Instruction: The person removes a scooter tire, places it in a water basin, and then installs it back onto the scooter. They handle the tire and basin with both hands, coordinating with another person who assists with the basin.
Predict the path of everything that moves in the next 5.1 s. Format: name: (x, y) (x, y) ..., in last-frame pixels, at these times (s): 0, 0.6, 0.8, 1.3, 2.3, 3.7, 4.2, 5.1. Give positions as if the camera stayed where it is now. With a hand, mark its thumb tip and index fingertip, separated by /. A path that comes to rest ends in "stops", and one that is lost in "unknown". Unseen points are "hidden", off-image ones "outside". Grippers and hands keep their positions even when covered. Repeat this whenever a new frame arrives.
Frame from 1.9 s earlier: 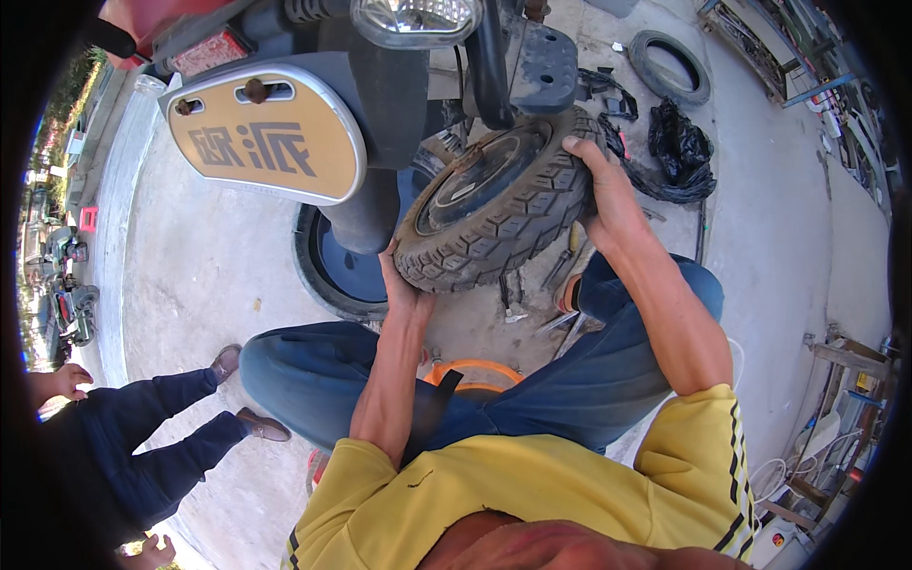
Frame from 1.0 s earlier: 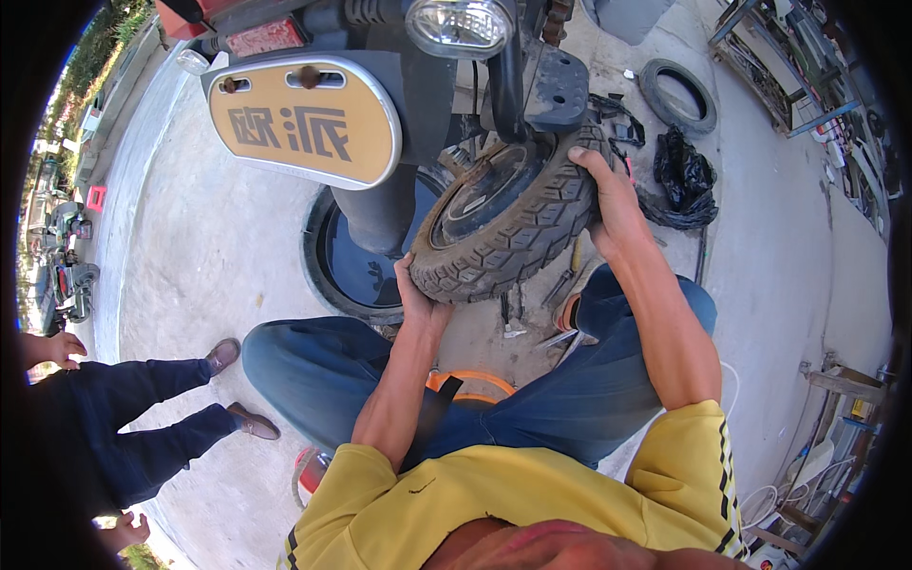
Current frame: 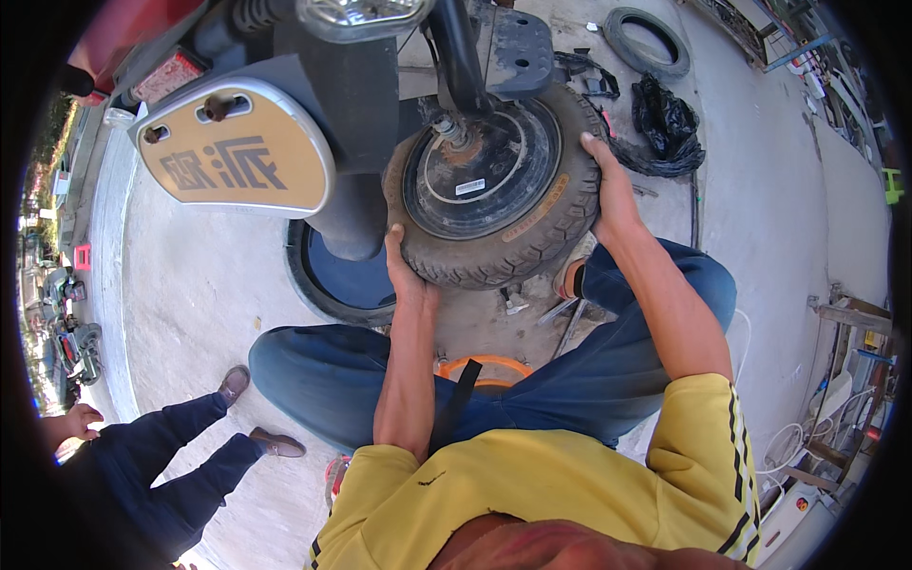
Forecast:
scooter wheel with black tire: (492, 185) (483, 176) (481, 178) (488, 178) (508, 168) (503, 181) (512, 170) (502, 180)
left hand: (396, 225)/(411, 209) (376, 221)/(394, 200) (377, 224)/(395, 204) (388, 216)/(408, 203) (425, 189)/(420, 196) (414, 192)/(415, 193) (434, 193)/(416, 197) (424, 207)/(418, 204)
right hand: (586, 137)/(567, 142) (565, 156)/(568, 165) (562, 156)/(567, 165) (574, 152)/(565, 155) (615, 135)/(595, 140) (594, 164)/(573, 165) (606, 168)/(589, 163) (536, 214)/(527, 212)

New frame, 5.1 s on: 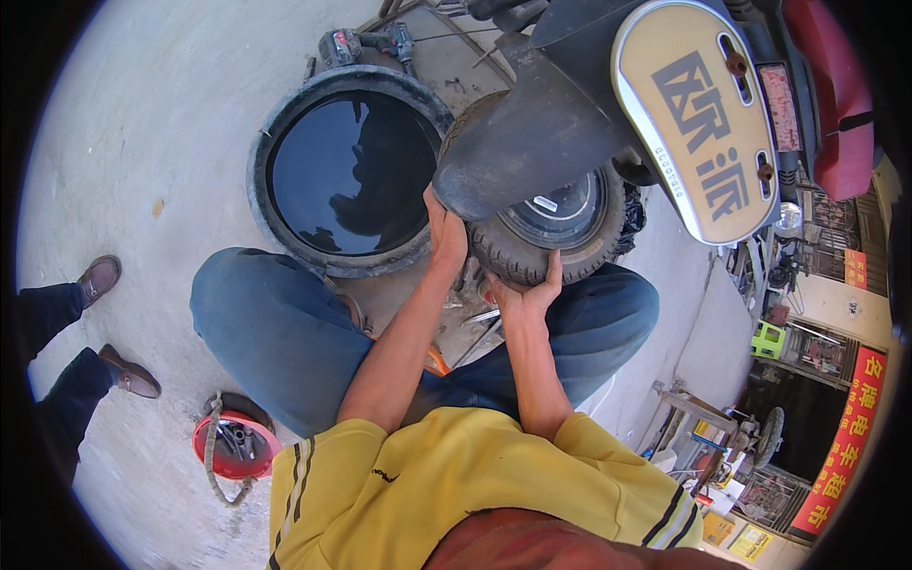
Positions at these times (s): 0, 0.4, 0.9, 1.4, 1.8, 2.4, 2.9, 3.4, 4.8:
scooter wheel with black tire: (542, 207) (541, 214) (550, 200) (554, 208) (548, 204) (530, 182) (536, 190) (548, 215) (543, 203)
blue cordless impact wrench: (371, 45) (371, 45) (375, 45) (334, 38) (286, 39) (289, 30) stops
thin brake cable with rod end: (460, 35) (460, 35) (460, 35) (460, 35) (460, 35) (484, 58) outside outside outside
left hand: (459, 186)/(437, 174) (400, 85)/(388, 70) (373, 51)/(373, 44) (323, 45)/(318, 40) (290, 31)/(275, 28) (448, 90)/(443, 85) outside outside (415, 119)/(416, 135)
right hand: (561, 250)/(533, 238) (567, 258)/(539, 243) (578, 280)/(554, 270) (573, 286)/(554, 276) (572, 279)/(554, 269) (577, 268)/(552, 261) (576, 281)/(550, 266) (571, 301)/(554, 294) (569, 250)/(541, 233)

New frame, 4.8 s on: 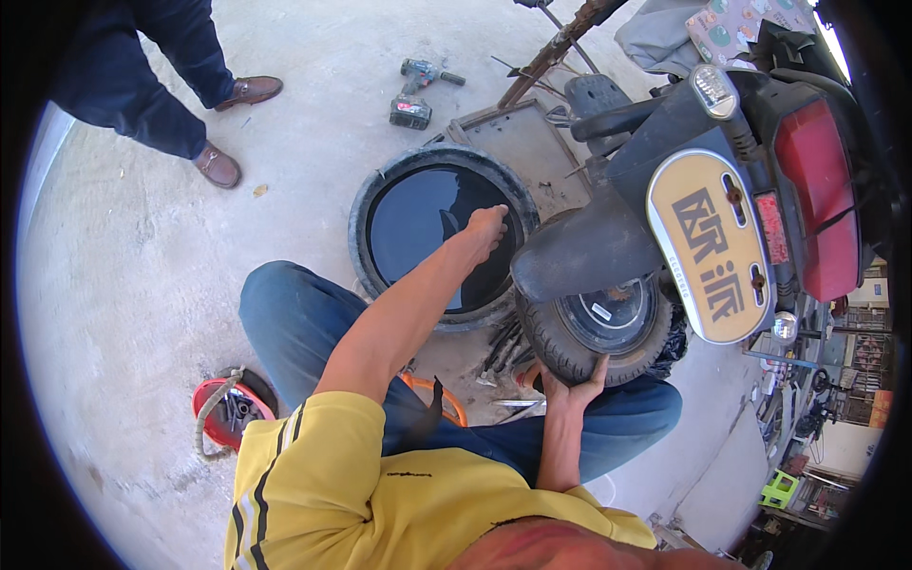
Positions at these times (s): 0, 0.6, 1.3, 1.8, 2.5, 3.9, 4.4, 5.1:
left hand: (505, 207)/(502, 221) (552, 289)/(528, 290) (536, 272)/(518, 272) (531, 272)/(514, 273) (550, 282)/(528, 277) (541, 270)/(530, 270) (534, 266)/(522, 266) (528, 254)/(526, 255)
right hand: (608, 352)/(587, 333) (604, 351)/(584, 332) (643, 318)/(631, 322) (645, 300)/(633, 304) (650, 308)/(639, 306) (647, 312)/(636, 310) (645, 316)/(634, 313) (640, 320)/(632, 312)

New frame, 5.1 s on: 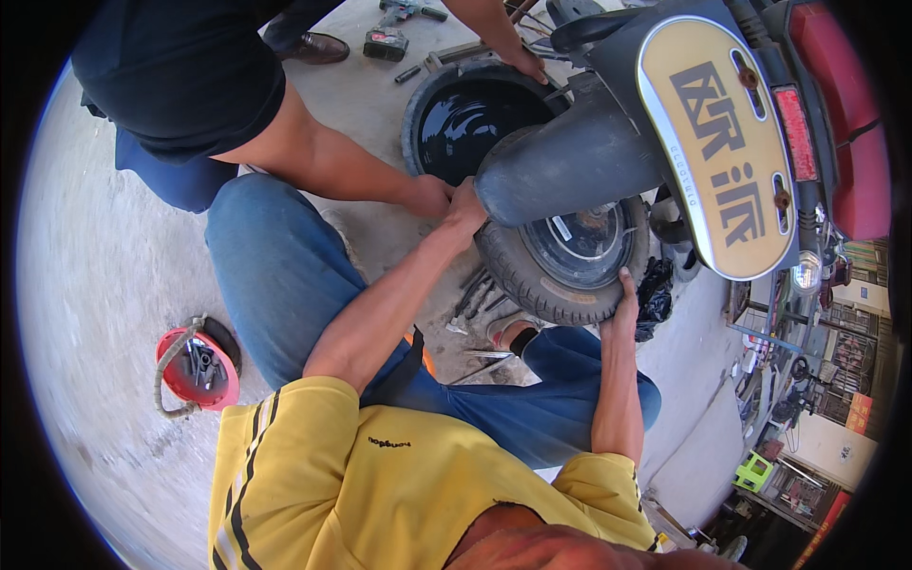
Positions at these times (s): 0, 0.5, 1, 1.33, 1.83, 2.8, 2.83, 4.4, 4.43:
scooter wheel with black tire: (564, 239) (561, 231) (543, 229) (547, 216) (543, 211) (542, 210) (543, 210) (521, 191) (529, 193)
left hand: (500, 186)/(499, 190) (480, 169)/(484, 173) (485, 157)/(484, 156) (477, 149)/(477, 154) (484, 143)/(487, 150) (491, 141)/(488, 134) (492, 142)/(488, 134) (472, 125)/(469, 125) (472, 124)/(469, 125)
right hand: (622, 269)/(613, 261) (612, 266)/(604, 260) (604, 263)/(594, 262) (597, 261)/(587, 259) (595, 252)/(582, 255) (591, 261)/(580, 259) (590, 260)/(578, 259) (607, 177)/(615, 172) (621, 184)/(632, 184)

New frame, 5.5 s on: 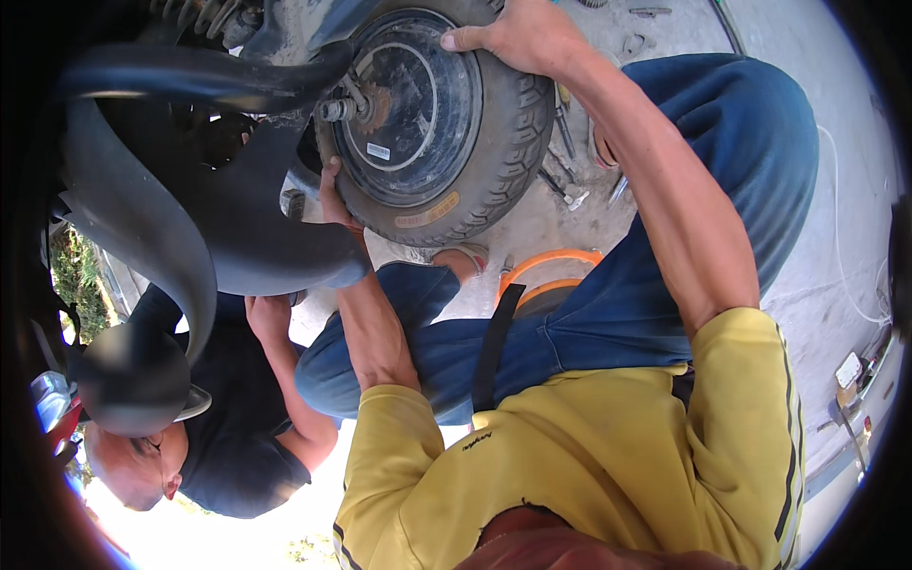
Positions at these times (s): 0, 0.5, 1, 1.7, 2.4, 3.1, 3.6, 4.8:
scooter wheel with black tire: (428, 121) (440, 130) (412, 134) (387, 121) (393, 114) (392, 115) (416, 115) (368, 155)
left hand: (334, 159)/(346, 143) (353, 175)/(368, 156) (301, 233)/(293, 224) (271, 309)/(263, 302) (271, 228)/(277, 213) (287, 199)/(291, 183) (312, 187)/(321, 178) (330, 168)/(373, 160)
right hand: (445, 36)/(472, 10) (439, 22)/outside (438, 55)/(473, 39) (413, 32)/(427, 46) (419, 33)/(444, 36) (418, 42)/(448, 33) (431, 27)/(418, 36) unknown

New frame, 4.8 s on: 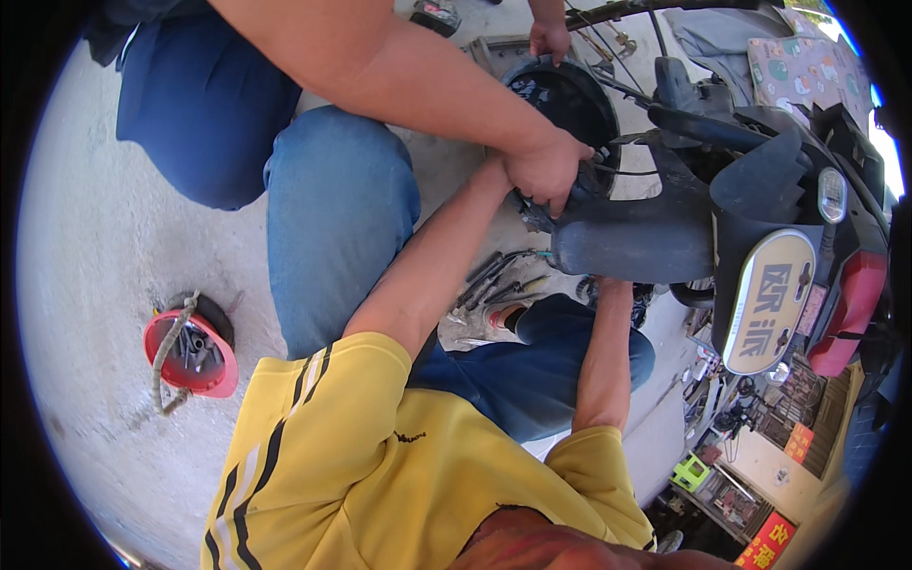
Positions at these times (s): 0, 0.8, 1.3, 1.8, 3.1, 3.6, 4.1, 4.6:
scooter wheel with black tire: (570, 197) (564, 177) (557, 178) (557, 167) (557, 169) (564, 188) (569, 174) (571, 177)
left hand: (550, 140)/(564, 199) (536, 217)/(539, 166) (540, 189)/(538, 160) (546, 118)/(551, 142) (507, 151)/(535, 144) (573, 142)/(562, 127) (572, 126)/(556, 120) (581, 133)/(565, 129)

